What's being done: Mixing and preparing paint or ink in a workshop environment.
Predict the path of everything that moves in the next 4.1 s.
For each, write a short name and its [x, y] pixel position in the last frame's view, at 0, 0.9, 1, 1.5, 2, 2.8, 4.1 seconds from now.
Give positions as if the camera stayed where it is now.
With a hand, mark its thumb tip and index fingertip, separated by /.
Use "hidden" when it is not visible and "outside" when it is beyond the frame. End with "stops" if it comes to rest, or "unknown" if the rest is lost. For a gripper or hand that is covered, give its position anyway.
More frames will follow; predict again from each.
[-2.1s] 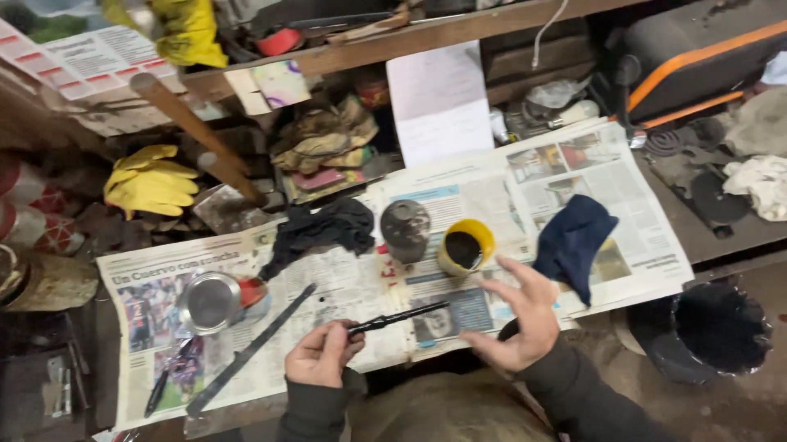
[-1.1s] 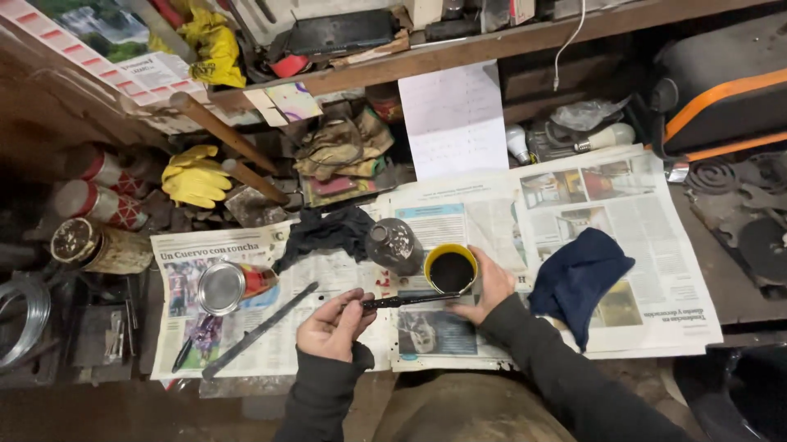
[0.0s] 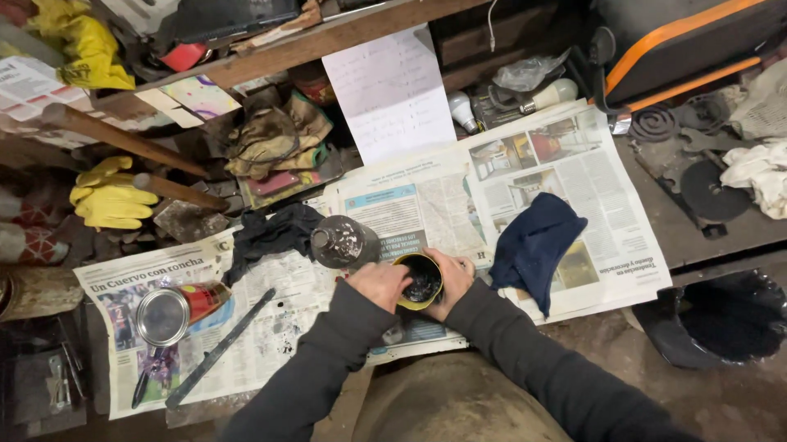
left hand: [410, 286]/[407, 279] [420, 290]/[414, 286] [415, 292]/[408, 291] [420, 293]/[418, 286] [425, 291]/[424, 282] [421, 288]/[414, 285] [422, 290]/[417, 287]

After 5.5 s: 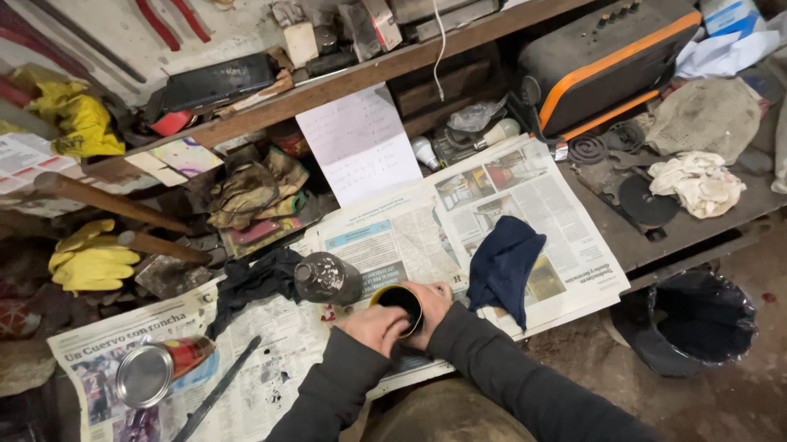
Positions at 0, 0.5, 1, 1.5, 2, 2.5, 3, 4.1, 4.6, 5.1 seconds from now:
right hand: [394, 340]/[390, 294] [393, 342]/[390, 295] [391, 339]/[389, 293] [397, 340]/[400, 288] [401, 343]/[409, 289] stops

